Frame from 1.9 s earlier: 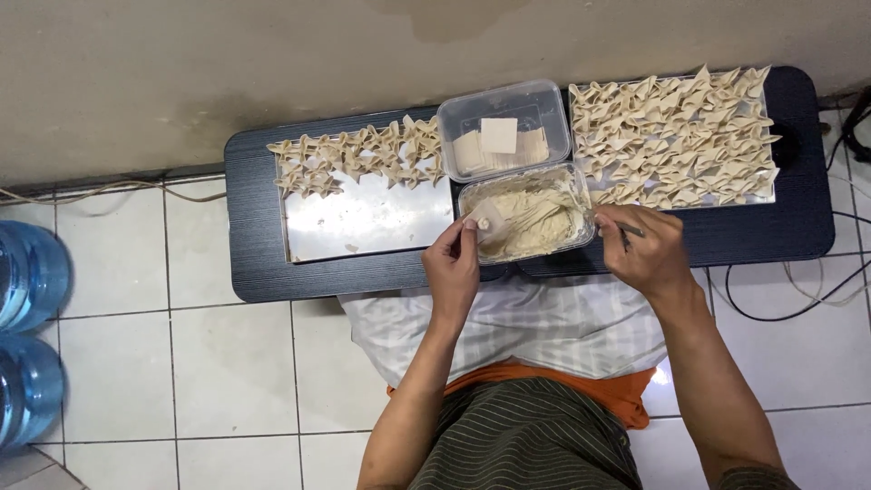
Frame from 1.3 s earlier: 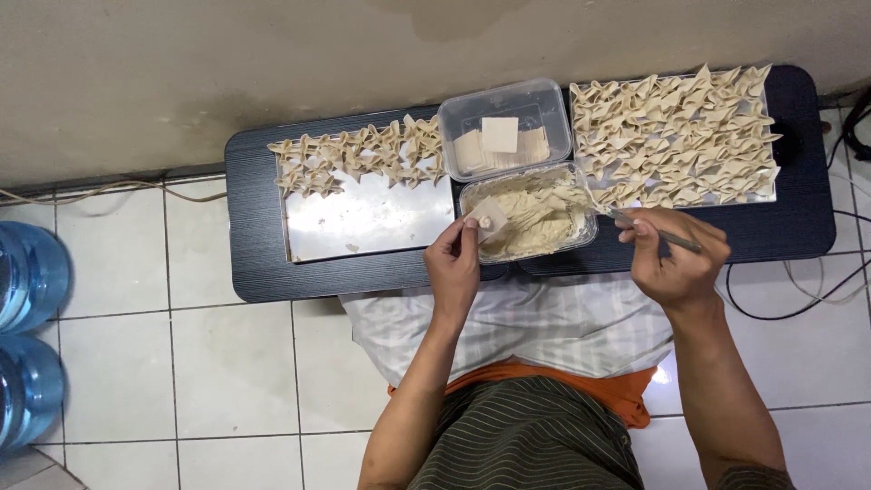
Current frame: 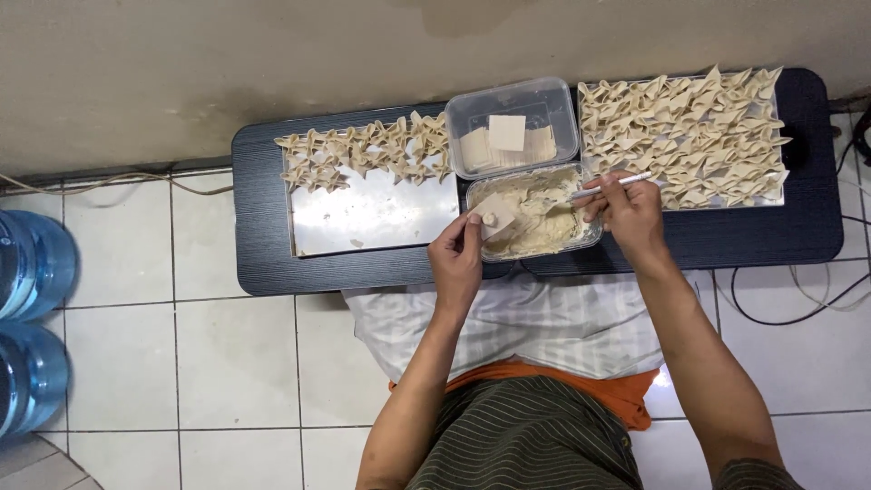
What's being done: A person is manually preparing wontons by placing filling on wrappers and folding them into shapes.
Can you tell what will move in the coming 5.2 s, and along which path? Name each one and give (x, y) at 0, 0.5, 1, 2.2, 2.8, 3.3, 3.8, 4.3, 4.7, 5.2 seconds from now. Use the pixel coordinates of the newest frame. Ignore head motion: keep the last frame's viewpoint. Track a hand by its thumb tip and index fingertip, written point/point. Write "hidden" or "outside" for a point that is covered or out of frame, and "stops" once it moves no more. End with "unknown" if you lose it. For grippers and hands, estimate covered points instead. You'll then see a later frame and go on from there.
square wonton wrapper with filling: (493, 216) (492, 216) (493, 216) (494, 216) (494, 220) (481, 221) (463, 220) (466, 221) (463, 215) (455, 224)
metal fork: (593, 191) (598, 190) (612, 201) (685, 198) (622, 210) (595, 247) (585, 253) (595, 238) (582, 255) (596, 264)
left hand: (473, 218)/(479, 209) (472, 220)/(480, 211) (475, 218)/(482, 210) (475, 217)/(487, 211) (472, 221)/(491, 220) (459, 227)/(477, 220) (438, 230)/(456, 220) (441, 233)/(459, 223) (455, 243)/(465, 229) (439, 238)/(462, 264)
right hand: (606, 177)/(587, 187) (624, 171)/(603, 183) (621, 186)/(607, 197) (693, 185)/(669, 186) (642, 202)/(619, 200) (612, 259)/(602, 245) (605, 274)/(593, 256) (619, 246)/(606, 237) (605, 277)/(594, 254) (607, 289)/(599, 273)

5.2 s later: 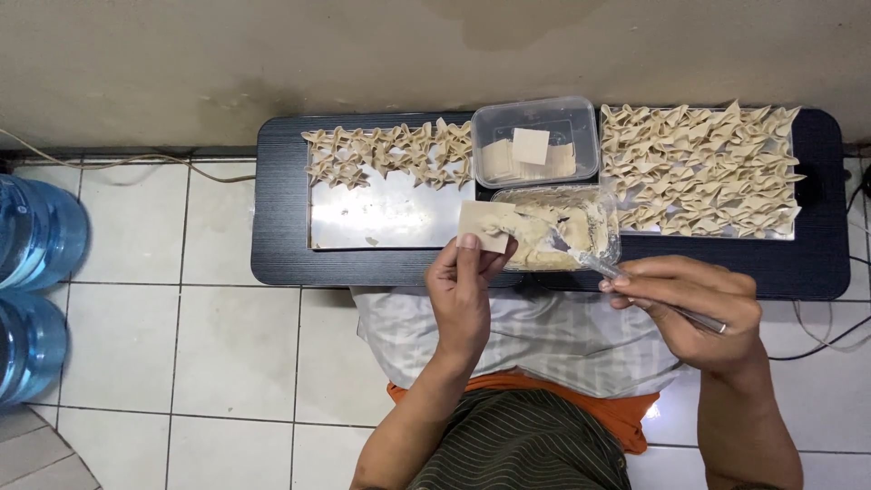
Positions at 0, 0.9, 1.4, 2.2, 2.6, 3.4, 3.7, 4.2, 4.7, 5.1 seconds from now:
square wonton wrapper with filling: (486, 226) (485, 226) (504, 237) (499, 238) (496, 238) (500, 235) (492, 232) (499, 230) (497, 235) (491, 235)
left hand: (469, 238)/(489, 265) (480, 249)/(505, 250) (485, 250)/(495, 272) (476, 246)/(496, 273) (476, 251)/(503, 249) (476, 250)/(497, 244) (471, 245)/(491, 265) (487, 252)/(506, 236) (481, 252)/(492, 274) (469, 250)/(482, 275)
right hand: (628, 302)/(623, 285) (628, 304)/(631, 283) (631, 305)/(628, 290) (642, 301)/(635, 288) (638, 310)/(637, 285) (622, 313)/(625, 291) (641, 302)/(631, 282) (629, 309)/(622, 293) (629, 312)/(627, 291) (643, 311)/(629, 290)

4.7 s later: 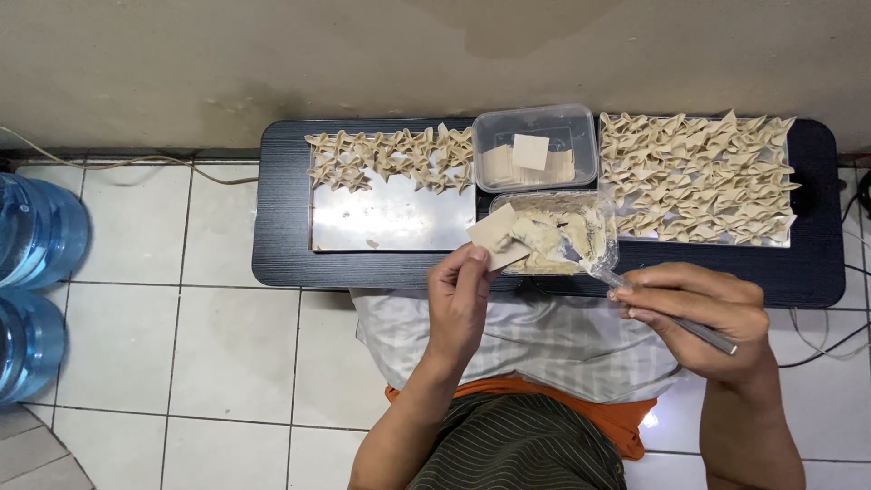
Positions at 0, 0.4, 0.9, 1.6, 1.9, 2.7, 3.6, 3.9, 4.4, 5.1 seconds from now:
square wonton wrapper with filling: (498, 237) (492, 237) (501, 241) (495, 235) (495, 233) (490, 232) (499, 224) (501, 222) (529, 241) (536, 244)
metal fork: (623, 286) (616, 287) (629, 290) (625, 288) (627, 283) (614, 282) (587, 246) (579, 250) (590, 250) hidden
left hand: (481, 254)/(493, 276) (470, 252)/(482, 277) (488, 262)/(506, 247) (476, 248)/(497, 269) (478, 252)/(504, 252) (468, 240)/(490, 258) (478, 232)/(502, 242) (480, 231)/(502, 222) (506, 246)/(531, 252) (511, 259)/(536, 263)
right hand: (628, 315)/(626, 293) (642, 314)/(628, 293) (636, 313)/(642, 294) (635, 313)/(627, 293) (639, 299)/(634, 287) (640, 314)/(627, 301) (618, 270)/(596, 256) (594, 269)/(585, 265) (578, 276)/(588, 246) (557, 253)/(561, 246)

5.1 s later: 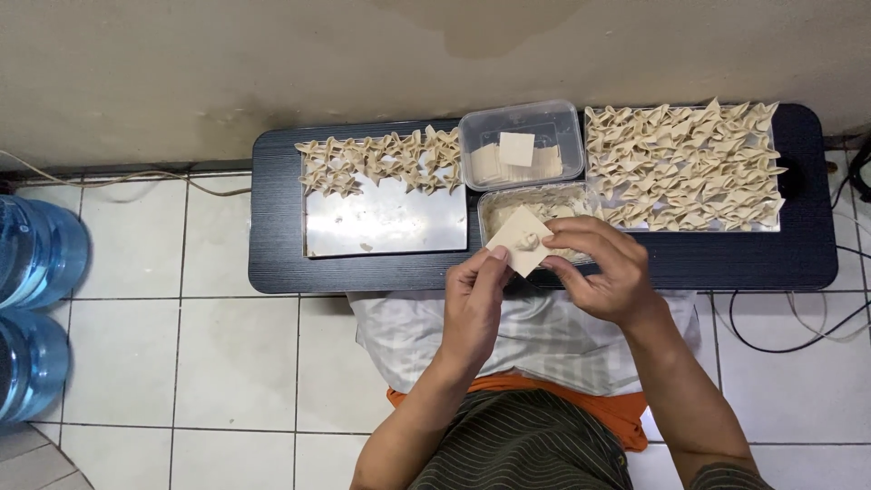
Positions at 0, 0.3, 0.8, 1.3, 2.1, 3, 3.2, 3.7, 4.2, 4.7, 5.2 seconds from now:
left hand: (499, 257)/(524, 260) (509, 259)/(529, 254) (519, 275)/(517, 235) (519, 263)/(512, 224) (517, 259)/(513, 233) (496, 255)/(487, 245) (501, 258)/(491, 245) (508, 266)/(497, 245) (515, 267)/(501, 251) (505, 259)/(490, 248) (510, 261)/(493, 255)
right hand: (543, 249)/(546, 242) (549, 246)/(555, 243) (556, 256)/(564, 244) (553, 252)/(562, 240) (550, 255)/(555, 239) (545, 252)/(549, 234) (543, 252)/(547, 234) (540, 258)/(546, 241) stops

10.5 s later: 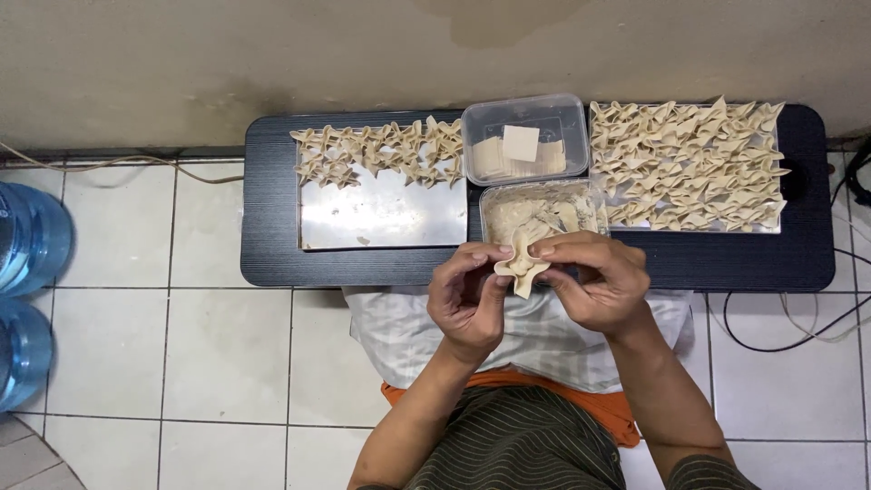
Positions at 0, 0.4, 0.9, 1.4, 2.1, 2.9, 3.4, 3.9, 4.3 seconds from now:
left hand: (508, 270)/(488, 263) (512, 275)/(499, 258) (519, 275)/(505, 261) (509, 271)/(498, 265) (520, 277)/(507, 264) (511, 287)/(502, 274) (513, 286)/(514, 269) (508, 282)/(514, 262) (514, 288)/(520, 266)
right hand: (537, 265)/(547, 256) (540, 265)/(552, 256) (532, 268)/(540, 261) (533, 268)/(542, 261) (535, 269)/(548, 267) (532, 274)/(543, 280) (538, 272)/(546, 277) stops

